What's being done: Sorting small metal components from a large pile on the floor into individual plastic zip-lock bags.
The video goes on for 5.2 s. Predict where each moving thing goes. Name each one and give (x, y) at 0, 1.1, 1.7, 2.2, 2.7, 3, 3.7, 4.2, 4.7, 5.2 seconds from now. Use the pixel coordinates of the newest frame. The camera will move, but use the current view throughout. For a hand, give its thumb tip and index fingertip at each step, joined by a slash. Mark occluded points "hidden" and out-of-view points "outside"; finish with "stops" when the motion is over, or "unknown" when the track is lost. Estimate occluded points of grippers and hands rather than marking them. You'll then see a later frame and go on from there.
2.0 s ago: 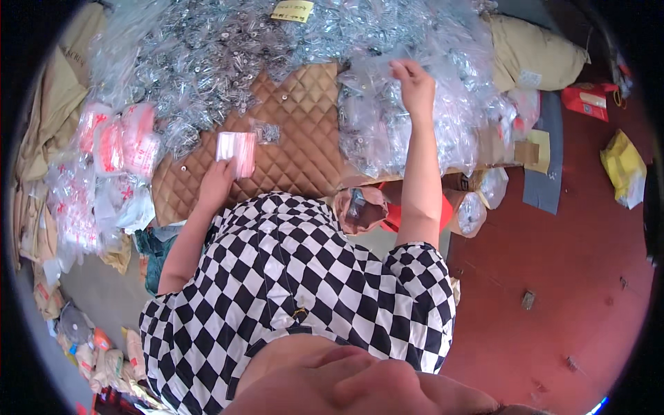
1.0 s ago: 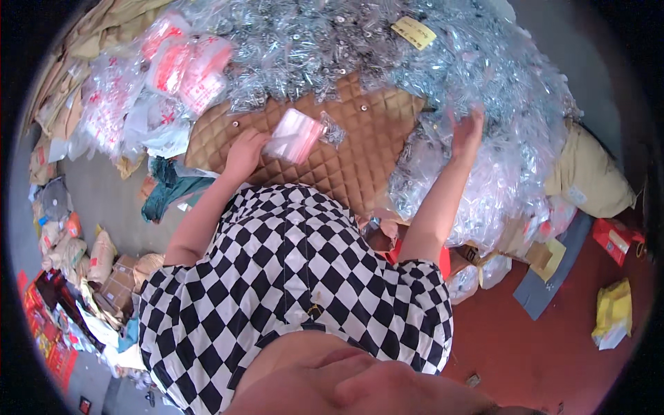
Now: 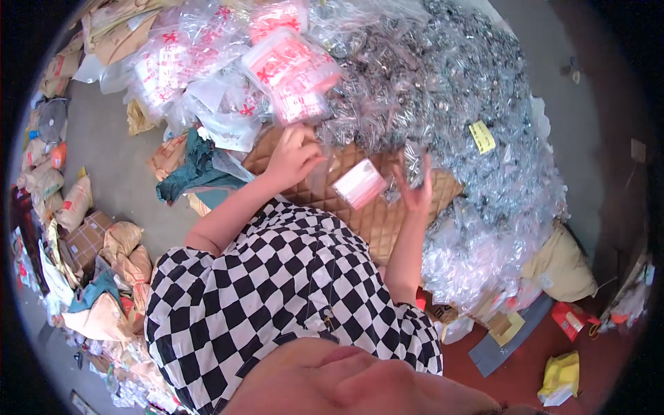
clear zip-lock bag: (320, 169) (346, 128) (355, 168) (364, 187) (381, 162) (367, 149) (363, 177) (387, 201) (475, 212) hidden
small packets of metal parts: (413, 164) (386, 146) (362, 162) (372, 196) (364, 180) (348, 176) (364, 182) (386, 202) (475, 212) hidden
small clear packet of metal parts: (391, 192) (391, 192) (391, 192) (391, 192) (391, 192) (391, 192) (391, 192) (391, 192) (391, 192) (375, 168)
left hand: (321, 157)/(316, 151) (336, 140)/(343, 137) (345, 178)/(353, 178) (346, 194)/(355, 196) (362, 165)/(368, 168) (345, 155)/(351, 156) (346, 183)/(354, 189) (346, 161)/(358, 158) (283, 159)/(294, 147) (307, 178)/(314, 170)
right hand: (418, 162)/(420, 148) (389, 144)/(392, 128) (366, 161)/(366, 154) (367, 194)/(368, 185) (379, 183)/(386, 176) (352, 178)/(361, 174) (369, 201)/(373, 188) (390, 217)/(390, 211) (465, 216)/(470, 210) (357, 172)/(366, 163)

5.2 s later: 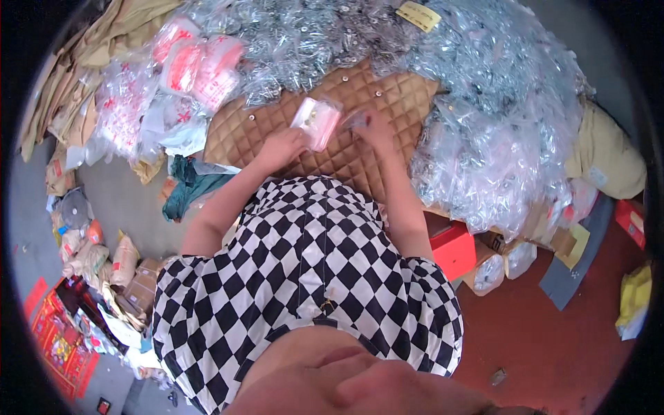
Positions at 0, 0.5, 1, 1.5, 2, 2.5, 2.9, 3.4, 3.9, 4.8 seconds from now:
clear zip-lock bag: hidden (328, 126) (308, 115) (310, 104) (301, 79) (337, 134) (340, 135) (346, 135) (429, 154) hidden
small clear packet of metal parts: (356, 121) (344, 110) (405, 72) (410, 132) (389, 166) (404, 160) (392, 154) (395, 156) (496, 210) hidden
left hand: (304, 149)/(309, 139) (318, 143)/(317, 139) (292, 128)/(297, 121) (300, 123)/(297, 119) (285, 107)/(291, 96) (328, 149)/(340, 146) (326, 152)/(337, 149) (340, 160)/(348, 158) (306, 110)/(313, 94) (294, 149)/(287, 148)
right hand: (356, 128)/(364, 116) (353, 116)/(354, 101) (411, 65)/(419, 60) (410, 131)/(405, 117) (373, 164)/(367, 154) (357, 142)/(352, 131) (358, 145)/(359, 136) (355, 162)/(354, 141) (455, 169)/(451, 158) (496, 54)/(507, 51)

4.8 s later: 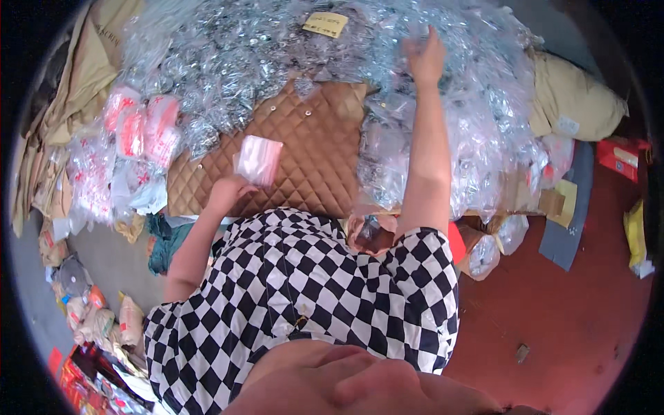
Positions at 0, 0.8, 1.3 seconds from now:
clear zip-lock bag: (245, 166) (270, 188) (258, 183)
small packets of metal parts: (415, 47) (283, 86) (305, 59)
left hand: (247, 189)/(242, 189) (264, 171)/(260, 171) (257, 172)/(248, 171)
right hand: (409, 44)/(419, 37) (293, 92)/(281, 72) (296, 68)/(304, 49)

